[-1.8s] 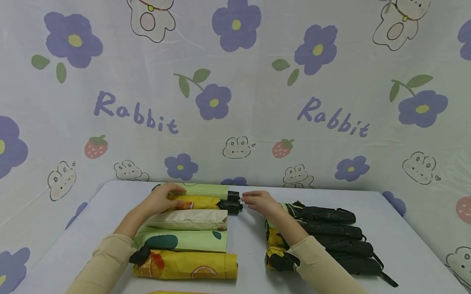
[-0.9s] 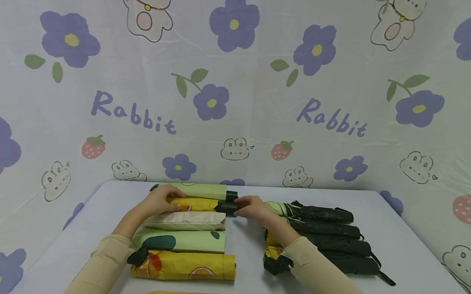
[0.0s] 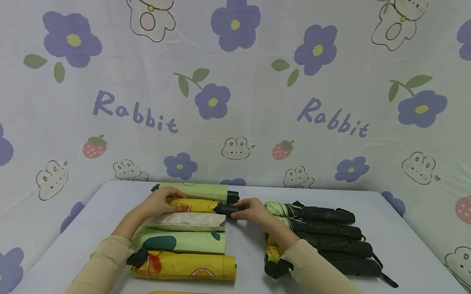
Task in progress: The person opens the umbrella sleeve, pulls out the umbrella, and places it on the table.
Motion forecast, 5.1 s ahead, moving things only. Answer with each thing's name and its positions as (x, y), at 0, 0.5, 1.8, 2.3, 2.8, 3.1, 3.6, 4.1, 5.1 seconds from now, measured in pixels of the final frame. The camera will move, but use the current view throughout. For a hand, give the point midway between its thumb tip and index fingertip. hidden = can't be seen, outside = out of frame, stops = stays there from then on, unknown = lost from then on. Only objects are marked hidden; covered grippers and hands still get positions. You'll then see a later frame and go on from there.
black and yellow folded umbrella: (225, 209) (222, 203) (230, 199) (232, 200) (235, 199) (238, 198) (251, 196) (254, 195) (287, 195)
left hand: (193, 198) (191, 197) (190, 200) (186, 201) (185, 200) (183, 200) (181, 201) stops
right hand: (237, 205) (238, 195) (263, 187) (266, 187) (271, 185) (276, 183) (287, 181) (291, 180) (322, 184)

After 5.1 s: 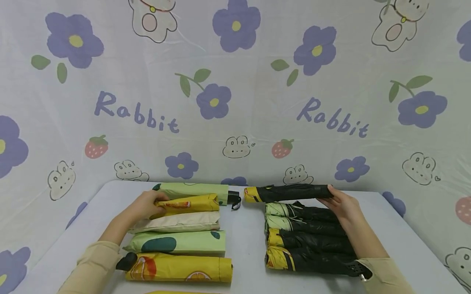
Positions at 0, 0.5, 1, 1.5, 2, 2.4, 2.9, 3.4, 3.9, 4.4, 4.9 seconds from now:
black and yellow folded umbrella: (288, 193) (303, 195) (309, 196) stops
left hand: (179, 202) (180, 202) (180, 202) (181, 202) (181, 202) (181, 202) (182, 199) (186, 183) (189, 180) (190, 184) (188, 185)
right hand: (322, 182) (337, 187) (340, 187) (339, 188) (340, 194) (340, 194) (345, 188) (321, 174) (285, 171) (262, 177) (250, 183)

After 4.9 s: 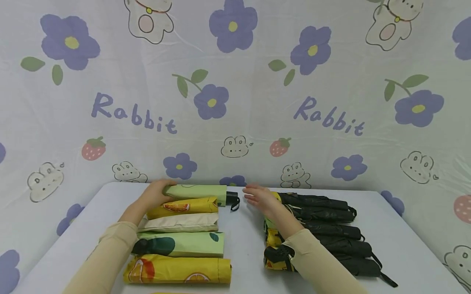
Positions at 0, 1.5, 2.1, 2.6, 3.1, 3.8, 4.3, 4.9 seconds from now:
black and green folded umbrella: (232, 198) (229, 195) (229, 192) (231, 188) (238, 187) (266, 182) (295, 182) (305, 185)
right hand: (249, 185) (236, 188) (242, 184) (257, 177) (274, 173) (304, 172) (326, 174) (334, 178)

